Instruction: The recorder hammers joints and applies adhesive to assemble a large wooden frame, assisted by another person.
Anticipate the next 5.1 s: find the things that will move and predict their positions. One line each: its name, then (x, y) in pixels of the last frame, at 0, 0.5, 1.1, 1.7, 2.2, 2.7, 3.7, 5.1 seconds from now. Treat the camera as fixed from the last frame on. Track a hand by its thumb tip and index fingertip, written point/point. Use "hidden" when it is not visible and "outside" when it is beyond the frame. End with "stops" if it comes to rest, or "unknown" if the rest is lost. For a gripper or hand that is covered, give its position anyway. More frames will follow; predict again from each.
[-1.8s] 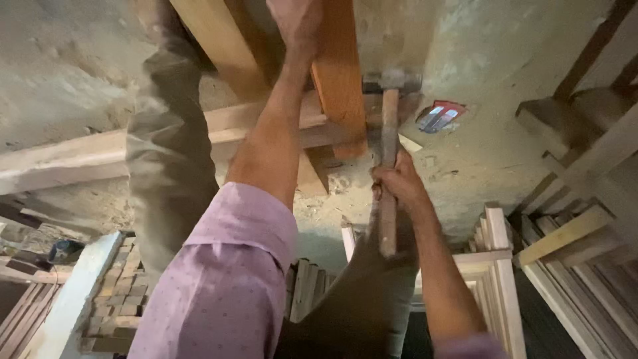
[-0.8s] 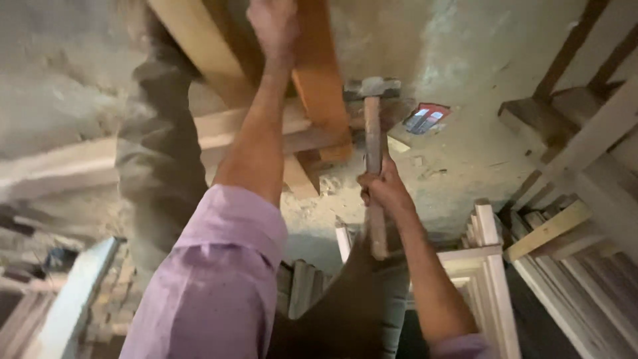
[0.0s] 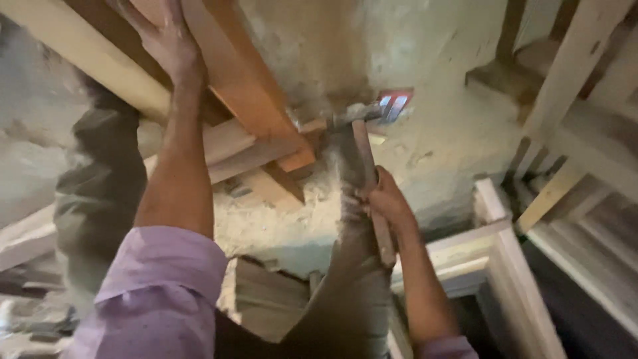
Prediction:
steel sledge hammer with wooden handle: (367, 165) (408, 161) (436, 144) (329, 172) (247, 96) outside outside hidden
left hand: outside outside (182, 4)/(126, 2) outside/(150, 0) (64, 147)/(19, 126) outside outside unknown
right hand: (355, 189)/(364, 168) (398, 169)/(410, 152) (408, 179)/(423, 159) (320, 206)/(328, 180) (261, 159)/(250, 62) (136, 0)/outside outside unknown

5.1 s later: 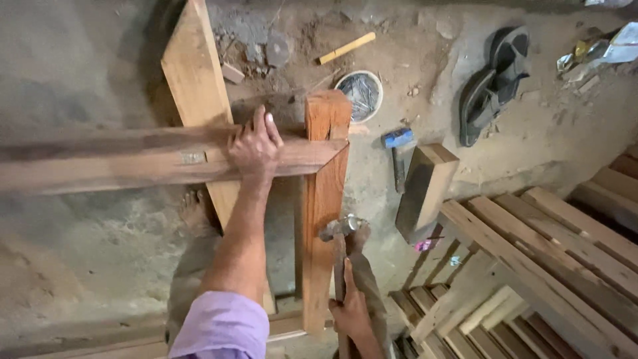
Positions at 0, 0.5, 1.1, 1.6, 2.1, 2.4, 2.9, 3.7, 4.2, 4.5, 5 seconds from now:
steel sledge hammer with wooden handle: (341, 274) (349, 268) (348, 272) (370, 278) (368, 296) (360, 290) (357, 290) (359, 300) (371, 311) (370, 303) (364, 291)
left hand: (268, 114)/(259, 105) (266, 113)/(261, 108) (256, 104)/(251, 99) (252, 111)/(250, 101) (244, 155)/(236, 144) (262, 158)/(251, 149) (270, 140)/(277, 138) (262, 171)/(251, 158) (295, 204)/(281, 182) (255, 136)/(250, 143) (289, 130)/(281, 121)
right hand: (336, 300)/(352, 256) (333, 297)/(351, 252) (325, 297)/(346, 258) (337, 292)/(361, 256) (340, 304)/(354, 268) (338, 303)/(353, 268) (336, 306)/(351, 270) (337, 306)/(351, 268) (343, 309)/(355, 270) (341, 306)/(357, 269) (345, 300)/(357, 265)

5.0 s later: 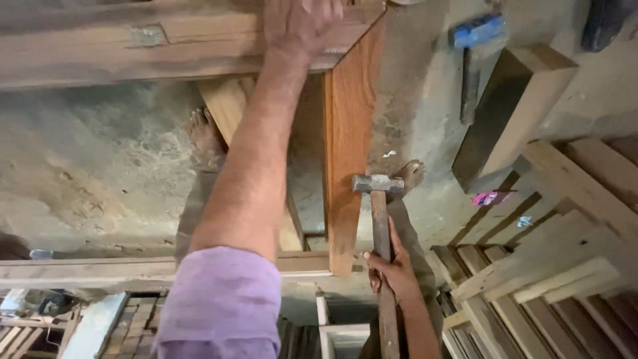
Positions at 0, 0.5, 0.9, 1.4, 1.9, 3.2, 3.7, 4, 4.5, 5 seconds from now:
steel sledge hammer with wooden handle: (383, 249) (423, 241) (502, 163) (379, 230) (370, 215) (412, 137) (408, 142) (408, 142) (408, 142) hidden
left hand: (292, 1)/outside outside outside outside (240, 125)/(189, 79) (283, 271)/(281, 255) (250, 306)/(243, 283) (176, 357)/(164, 339) outside outside
right hand: (363, 255)/(386, 213) (413, 243)/(425, 221) (498, 158)/(535, 159) (372, 248)/(399, 201) (359, 240)/(365, 192) (430, 201)/(430, 181) (449, 318)/(458, 306) (467, 340)/(458, 333) outside outside

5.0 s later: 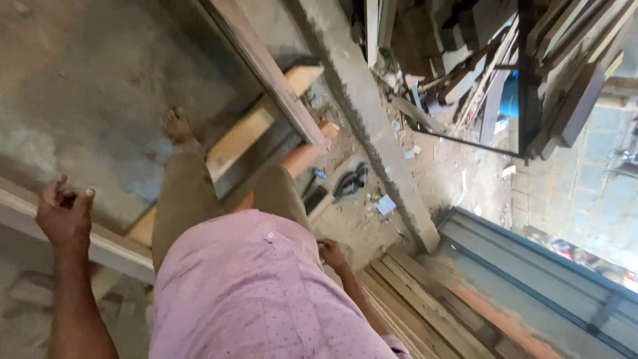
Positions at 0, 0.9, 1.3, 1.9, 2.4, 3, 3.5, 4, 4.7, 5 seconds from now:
left hand: (93, 195)/(75, 188) (82, 201)/(57, 192) (51, 167)/(28, 166) outside outside outside outside unknown
right hand: (320, 245)/(315, 243) (303, 124)/(298, 119) outside outside outside unknown

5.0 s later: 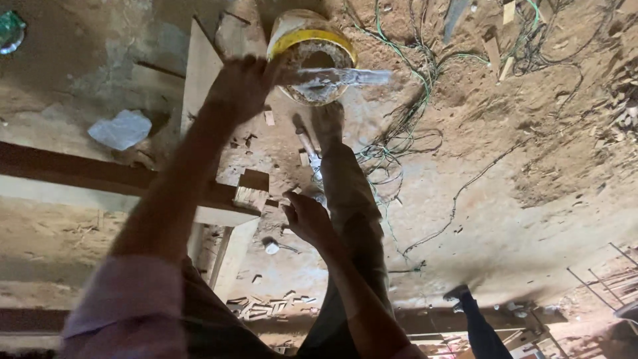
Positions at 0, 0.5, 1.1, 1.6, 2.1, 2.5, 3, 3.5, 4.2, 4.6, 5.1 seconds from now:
glue-coated wooden stick: (314, 77) (282, 102) (315, 67) (316, 70) (299, 129) (287, 160) (284, 157) (289, 123) (309, 110) (309, 110) hidden
left hand: (259, 80)/(268, 49) (251, 135)/(251, 113) (315, 80)/(314, 62) (326, 82)/(321, 69) (272, 151)/(255, 140) (264, 191)/(251, 178) (256, 195)/(246, 178) (275, 153)/(261, 142) (259, 150)/(246, 126) (97, 306)/(92, 293) outside
right hand: (286, 209)/(286, 195) (285, 206)/(285, 194) (292, 204)/(293, 193) (293, 204)/(294, 193) (316, 180)/(320, 160) (325, 144)/(326, 99) (330, 116)/(330, 77) (320, 118)/(323, 93) (365, 225)/(351, 202) outside outside

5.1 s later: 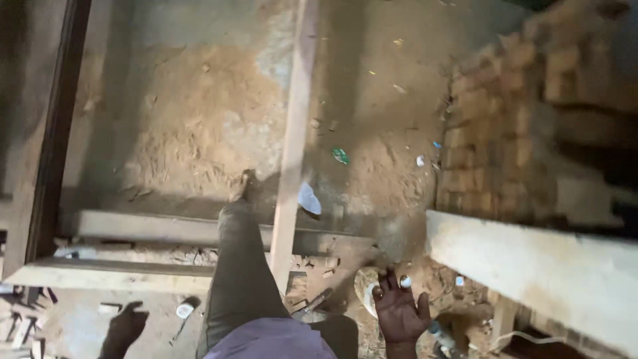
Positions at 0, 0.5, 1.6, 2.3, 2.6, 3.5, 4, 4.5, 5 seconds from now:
left hand: (154, 308)/(147, 298) (135, 258)/(128, 246) (157, 132)/(152, 132) outside outside outside outside outside outside
right hand: (424, 296)/(403, 280) (340, 146)/(318, 139) outside outside outside outside outside unknown

